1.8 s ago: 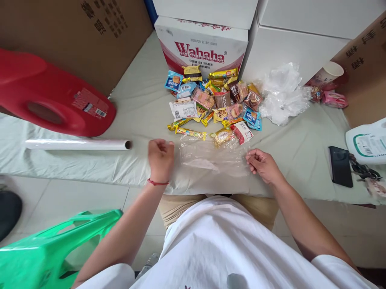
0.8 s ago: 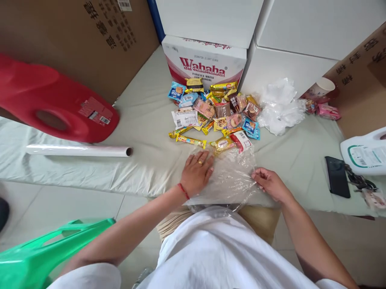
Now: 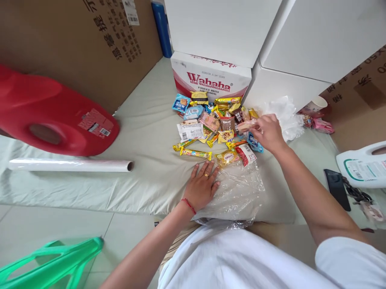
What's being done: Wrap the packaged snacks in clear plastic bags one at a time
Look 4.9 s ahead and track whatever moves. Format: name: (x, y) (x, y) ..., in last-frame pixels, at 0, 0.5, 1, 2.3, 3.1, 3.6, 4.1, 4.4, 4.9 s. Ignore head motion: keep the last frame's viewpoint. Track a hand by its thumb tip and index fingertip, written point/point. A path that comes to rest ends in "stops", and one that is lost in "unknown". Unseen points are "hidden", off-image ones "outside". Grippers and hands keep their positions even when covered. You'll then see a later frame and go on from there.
clear plastic wrap sheet: (234, 189) (232, 190) (231, 192) (226, 190) (224, 185) (223, 183) (223, 181) (228, 184) (228, 183)
pink snack packet: (246, 125) (223, 188) (225, 187) (221, 189) (225, 187) (222, 188) (226, 191) stops
pink snack packet: (209, 121) (209, 121) (207, 119) (222, 183) (224, 181) (222, 182) (225, 186) stops
left hand: (218, 182)/(219, 169) (208, 178)/(215, 168) (211, 176)/(215, 166) (196, 179)/(202, 166) (192, 184)/(194, 180) (204, 209)/(213, 193) (190, 201)/(197, 202) (199, 206)/(201, 196) (199, 206)/(198, 196)
right hand: (249, 128)/(250, 129) (223, 201)/(222, 199) (211, 127)/(212, 120) (222, 208)/(217, 186) (254, 201)/(247, 199) (226, 180)/(224, 173) (232, 194)/(222, 181) (238, 214)/(230, 187) (248, 194)/(242, 196)

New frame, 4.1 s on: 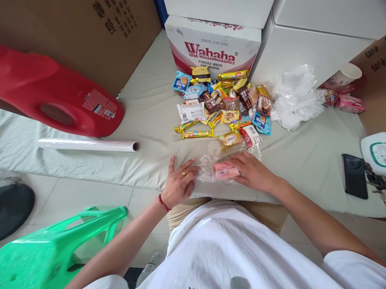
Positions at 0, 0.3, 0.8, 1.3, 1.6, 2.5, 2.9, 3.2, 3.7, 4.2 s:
clear plastic wrap sheet: (223, 163) (228, 166) (228, 165) (214, 164) (222, 163) (228, 162) (230, 160) (225, 165) (214, 168) (213, 169)
left hand: (191, 180)/(197, 181) (199, 185)/(201, 176) (199, 185)/(198, 176) (178, 167)/(177, 168) (221, 181)/(231, 173) (223, 174)/(228, 168) (219, 170)/(222, 161) (219, 168)/(215, 157) (205, 158)/(203, 151) (198, 156)/(191, 151)
right hand: (233, 176)/(222, 163) (236, 194)/(229, 168) (248, 176)/(242, 177) (233, 162)/(235, 166) (233, 162)/(236, 167) (194, 128)/(197, 128) (227, 143)/(227, 141) (228, 160)/(224, 159) (229, 176)/(214, 175) (228, 175)/(213, 175)

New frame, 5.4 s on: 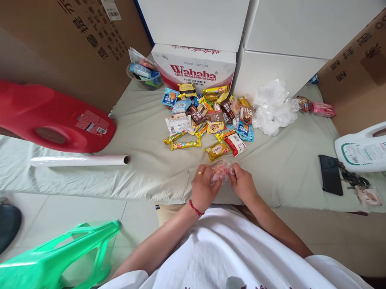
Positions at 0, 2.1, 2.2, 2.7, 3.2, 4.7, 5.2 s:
clear plastic bowl: (145, 79) (145, 79) (145, 79) (145, 79) (142, 83) (317, 136) (318, 87)
bunch of assorted snack packets: (142, 67) (142, 67) (142, 67) (142, 67) (139, 72) (197, 100) (197, 100)
left hand: (216, 177)/(216, 174) (170, 177)/(172, 175) (169, 178)/(173, 175) (140, 116)/(143, 111) (145, 94)/(147, 96) (221, 156)/(217, 163) (184, 174)/(181, 180)
right hand: (230, 172)/(227, 173) (267, 142)/(266, 142) (254, 141)/(253, 141) (233, 152)/(231, 150) (260, 175)/(258, 172) (316, 152)/(313, 151) (310, 96)/(306, 102)

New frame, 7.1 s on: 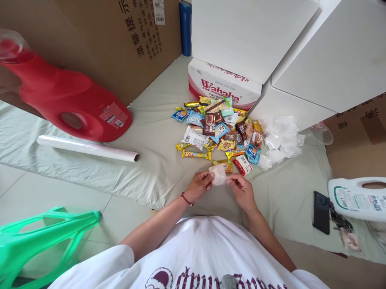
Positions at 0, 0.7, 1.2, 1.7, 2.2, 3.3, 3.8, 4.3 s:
clear plastic wrap sheet: (218, 174) (231, 183) (232, 180) (241, 180) (240, 183) (214, 187) (209, 184) (210, 180)
left hand: (216, 173)/(212, 182) (233, 213)/(224, 178) (207, 164)/(206, 168) (221, 179)/(215, 173) (218, 172)/(214, 174) (188, 174)/(182, 174) (238, 211)/(233, 198) (235, 186)/(233, 190)
right hand: (228, 180)/(227, 179) (245, 173)/(247, 174) (257, 175)/(257, 177) (253, 177)/(253, 178) (254, 179)/(254, 177) (244, 177)/(245, 178) (243, 174)/(244, 176) (253, 177)/(249, 175)

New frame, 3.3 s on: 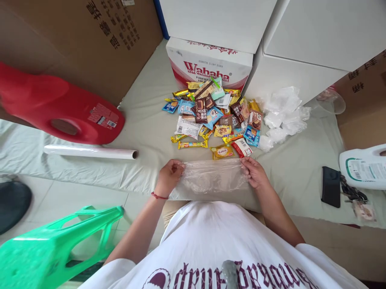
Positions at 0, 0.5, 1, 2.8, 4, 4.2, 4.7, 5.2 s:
clear plastic wrap sheet: (213, 174) (207, 172) (208, 168) (207, 179) (227, 174) (226, 172) (232, 179) (234, 182)
red and white snack packet: (242, 148) (242, 148) (242, 148) (242, 148) (268, 173) (232, 183) (244, 223) (279, 198)
left hand: (185, 164)/(180, 165) (239, 194)/(234, 183) (234, 171)/(233, 174) (170, 159)/(168, 160) (202, 165)/(203, 164) (204, 164)/(202, 168) (210, 162)/(203, 163) (202, 172)/(207, 165)
right hand: (242, 160)/(244, 162) (240, 158)/(242, 160) (250, 159)/(248, 158) (236, 169)/(241, 173) (262, 175)/(261, 165) (234, 187)/(234, 179) (249, 223)/(241, 224) (281, 206)/(271, 191)

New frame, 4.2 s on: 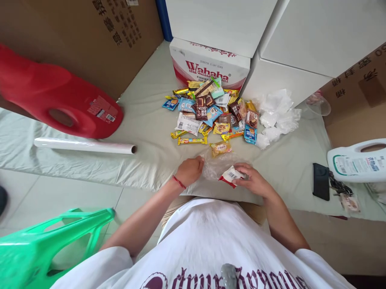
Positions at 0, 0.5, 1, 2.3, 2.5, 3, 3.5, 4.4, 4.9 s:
clear plastic wrap sheet: (224, 167) (231, 173) (233, 177) (235, 173) (237, 173) (235, 178) (221, 173) (224, 172) (226, 172)
red and white snack packet: (232, 176) (244, 213) (276, 185) (228, 172) (230, 173) (229, 175) (226, 172) (223, 170) (221, 171)
left hand: (203, 159)/(201, 164) (209, 158)/(202, 159) (201, 168)/(206, 161) (229, 161)/(229, 150) (227, 176)/(232, 160) (204, 202)/(208, 202) (208, 189)/(218, 183) (205, 172)/(207, 161) (199, 172)/(199, 160)
right hand: (233, 180)/(233, 173) (248, 213)/(241, 214) (278, 192)/(268, 181) (244, 203)/(240, 205) (245, 204)/(240, 206) (235, 173)/(227, 170) (210, 144)/(208, 144) (228, 176)/(219, 168) (250, 146)/(249, 139)

